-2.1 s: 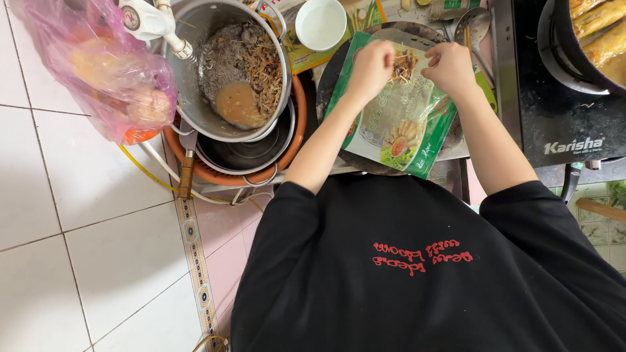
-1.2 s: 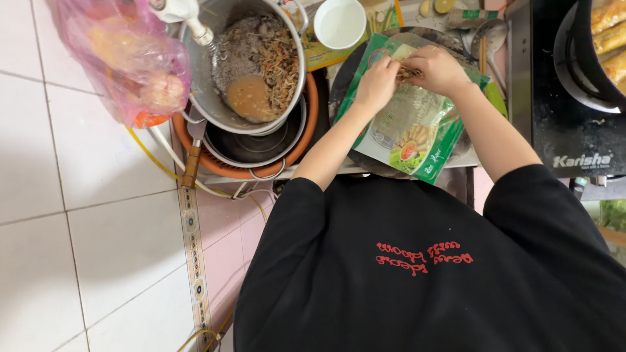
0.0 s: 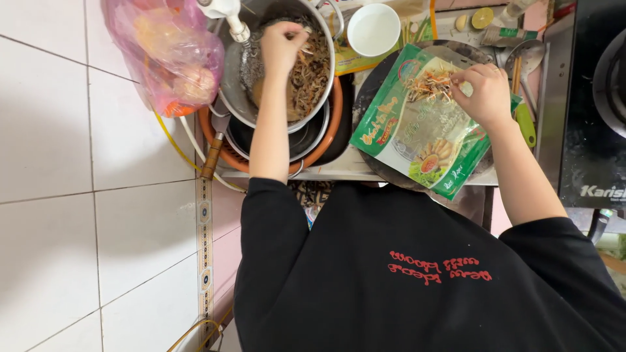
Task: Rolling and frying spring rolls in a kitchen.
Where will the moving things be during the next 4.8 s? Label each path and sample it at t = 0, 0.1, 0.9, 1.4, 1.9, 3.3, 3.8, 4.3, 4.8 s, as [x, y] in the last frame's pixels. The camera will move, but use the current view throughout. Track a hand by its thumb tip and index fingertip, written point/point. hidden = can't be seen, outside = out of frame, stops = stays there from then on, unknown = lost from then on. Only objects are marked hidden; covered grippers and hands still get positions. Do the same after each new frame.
translucent rice paper spring roll wrapper: [431, 110] [431, 110] [431, 110] [431, 110] [431, 110] [440, 109] [442, 104] [446, 99] [441, 99]
mound of shredded spring roll filling: [431, 85] [432, 81] [445, 86] [438, 91] [442, 85] [442, 85] [442, 85] [451, 90] [446, 90]
pinch of shredded filling: [304, 32] [297, 22] hidden hidden hidden hidden hidden hidden hidden
left hand: [305, 31]/[301, 26] [299, 26]/[294, 21] [434, 96]/[439, 77] [430, 91]/[431, 87] [285, 99]/[267, 68] [428, 63]/[425, 49] [431, 69]/[434, 58] [435, 100]/[441, 94] [441, 100]/[439, 75]
right hand: [455, 86]/[457, 84] [456, 85]/[459, 80] [449, 107]/[453, 72] [442, 97]/[443, 86] [482, 64]/[483, 54] [458, 64]/[455, 52] [466, 68]/[463, 63] [468, 95]/[467, 92] [462, 105]/[459, 101]

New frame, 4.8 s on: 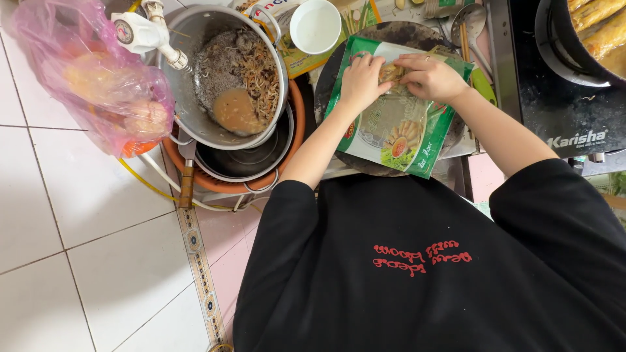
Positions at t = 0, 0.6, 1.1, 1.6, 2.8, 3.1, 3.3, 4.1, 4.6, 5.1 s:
translucent rice paper spring roll wrapper: [393, 82] [394, 82] [393, 86] [389, 85] [390, 85] [395, 87] [393, 88] [398, 91] [395, 97] [394, 100]
left hand: [390, 84]/[381, 60] [389, 87]/[378, 68] [386, 85]/[383, 75] [389, 86]/[380, 67] [387, 95]/[381, 74] [385, 98]/[384, 79] [382, 97]/[380, 76] [375, 105]/[383, 91] [372, 123]/[385, 108] [372, 129]/[377, 123]
right hand: [409, 85]/[405, 81] [400, 84]/[389, 66] [398, 83]/[390, 71] [404, 86]/[391, 77] [413, 84]/[404, 77] [413, 85]/[410, 79] [418, 84]/[408, 76] [420, 84]/[411, 71] [428, 88]/[418, 80] [416, 93]/[410, 82]

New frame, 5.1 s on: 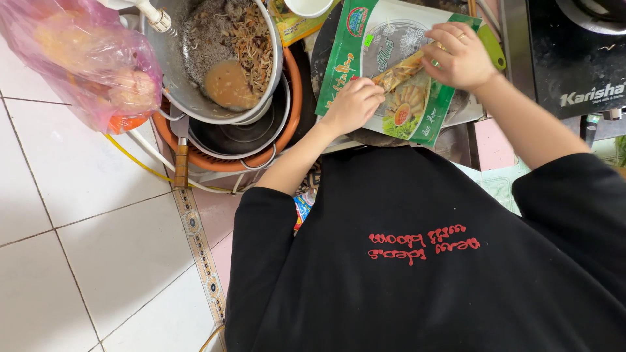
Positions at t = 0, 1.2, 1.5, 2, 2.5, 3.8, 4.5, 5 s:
translucent rice paper spring roll wrapper: [400, 73] [434, 63] [436, 63] [435, 65] [442, 62] [436, 63] [434, 63] [428, 68]
left hand: [376, 105]/[381, 98] [405, 77]/[412, 73] [398, 83]/[411, 76] [406, 76]/[401, 72] [414, 87]/[411, 81] [403, 88]/[412, 82] [411, 81]/[415, 78] [417, 77]/[424, 67]
right hand: [424, 64]/[417, 52] [387, 105]/[406, 92] [392, 97]/[408, 88] [406, 91]/[417, 83] [417, 87]/[430, 84] [464, 48]/[476, 27] [466, 40]/[471, 37] [431, 63]/[443, 45]

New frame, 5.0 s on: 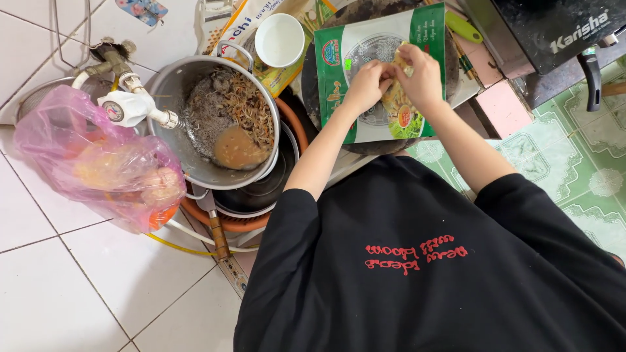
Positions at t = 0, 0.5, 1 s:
right hand: [396, 66]/[401, 48] [422, 57]/[425, 30] [407, 49]/[397, 43]

